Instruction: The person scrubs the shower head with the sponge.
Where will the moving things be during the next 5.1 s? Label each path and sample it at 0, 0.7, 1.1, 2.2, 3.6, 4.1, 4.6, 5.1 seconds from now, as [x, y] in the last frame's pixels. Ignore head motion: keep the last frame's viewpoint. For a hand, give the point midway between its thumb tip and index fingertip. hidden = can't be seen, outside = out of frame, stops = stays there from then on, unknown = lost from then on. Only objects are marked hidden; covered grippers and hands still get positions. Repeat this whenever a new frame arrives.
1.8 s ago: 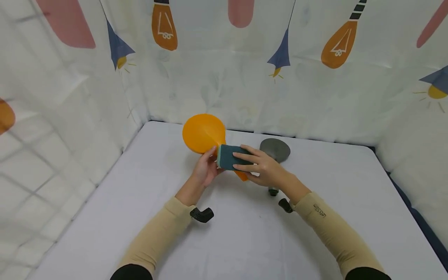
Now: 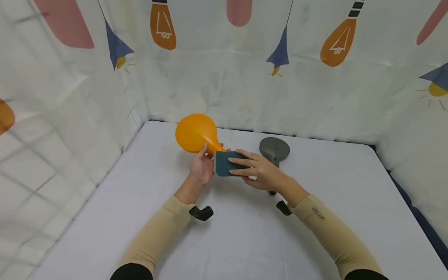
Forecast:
orange shower head: [209, 142] [211, 144] [197, 143] [201, 142] [208, 144] [206, 144] [210, 144] [212, 142]
green sponge: [231, 164] [232, 153] [244, 156] [239, 158] [239, 165] [239, 166] [236, 167] [262, 162]
left hand: [202, 141] [205, 143] [188, 140] [193, 140] [200, 142] [197, 141] [203, 144] [212, 146]
right hand: [231, 177] [229, 166] [242, 170] [236, 171] [236, 178] [235, 178] [234, 179] [260, 172]

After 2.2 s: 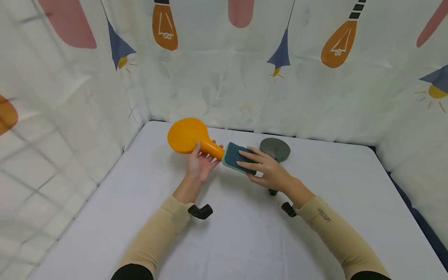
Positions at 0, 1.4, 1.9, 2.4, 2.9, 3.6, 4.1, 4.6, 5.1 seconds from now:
orange shower head: [202, 142] [209, 145] [207, 144] [211, 144] [213, 142] [219, 147] [223, 153] stops
green sponge: [239, 159] [239, 165] [240, 166] [237, 168] [262, 162] [288, 157] stops
left hand: [193, 140] [201, 143] [198, 141] [204, 144] [213, 146] [214, 149] [217, 156] [217, 156] [212, 155]
right hand: [237, 172] [236, 178] [236, 178] [235, 180] [260, 172] [287, 167] stops

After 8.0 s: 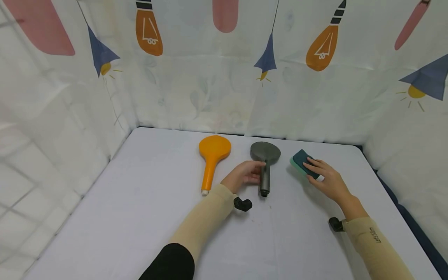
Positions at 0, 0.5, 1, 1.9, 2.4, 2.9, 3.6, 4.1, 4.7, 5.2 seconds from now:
gray metal shower head: [265, 163] [265, 164] [257, 158] [236, 163] [238, 166] [235, 167] [232, 168] [235, 169] [240, 170] [239, 171]
green sponge: [305, 164] [305, 163] [296, 159] [278, 152] [261, 146] [244, 153] [240, 155] [256, 144] [253, 147] [244, 156]
left hand: [259, 167] [262, 170] [253, 164] [226, 169] [228, 173] [227, 173] [223, 178] [224, 181] [230, 182] [231, 183]

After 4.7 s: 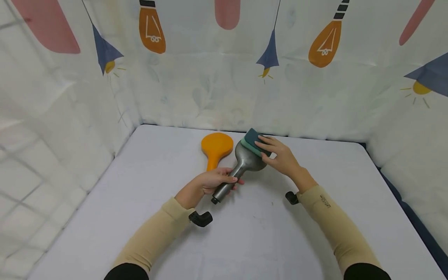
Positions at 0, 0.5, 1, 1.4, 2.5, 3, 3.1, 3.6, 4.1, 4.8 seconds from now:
green sponge: [255, 144] [246, 153] [242, 153] [259, 136] [242, 147] [245, 147] [239, 154] [257, 142] [256, 146] [259, 144]
right hand: [252, 150] [244, 160] [239, 160] [253, 143] [237, 156] [242, 155] [237, 163] [250, 151] [252, 155] [255, 154]

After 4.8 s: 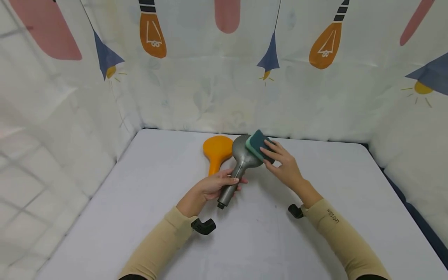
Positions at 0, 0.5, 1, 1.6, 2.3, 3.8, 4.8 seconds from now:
green sponge: [260, 146] [250, 157] [253, 154] [260, 149] [245, 155] [249, 137] [236, 149]
left hand: [235, 178] [235, 178] [233, 177] [234, 178] [227, 181] [224, 179] [221, 179]
right hand: [257, 156] [248, 168] [251, 164] [257, 160] [242, 166] [243, 145] [231, 159]

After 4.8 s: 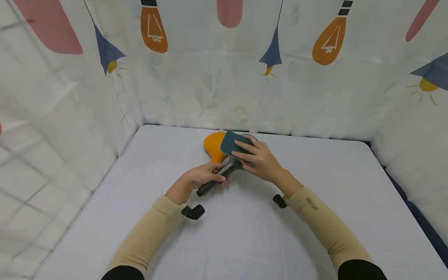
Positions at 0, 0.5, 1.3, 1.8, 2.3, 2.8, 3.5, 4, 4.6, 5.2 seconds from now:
gray metal shower head: [233, 164] [234, 165] [236, 164] [235, 162] [240, 163] [239, 159] [233, 150] [232, 149] [227, 146] [231, 148]
green sponge: [237, 146] [252, 132] [239, 137] [256, 125] [244, 132] [264, 127] [263, 129] [262, 127] [250, 142] [259, 133]
left hand: [221, 176] [223, 178] [224, 178] [223, 176] [228, 176] [228, 170] [225, 164] [226, 161] [224, 156] [227, 158]
right hand: [232, 156] [245, 140] [233, 143] [250, 126] [238, 136] [265, 122] [263, 126] [262, 125] [244, 153] [253, 146]

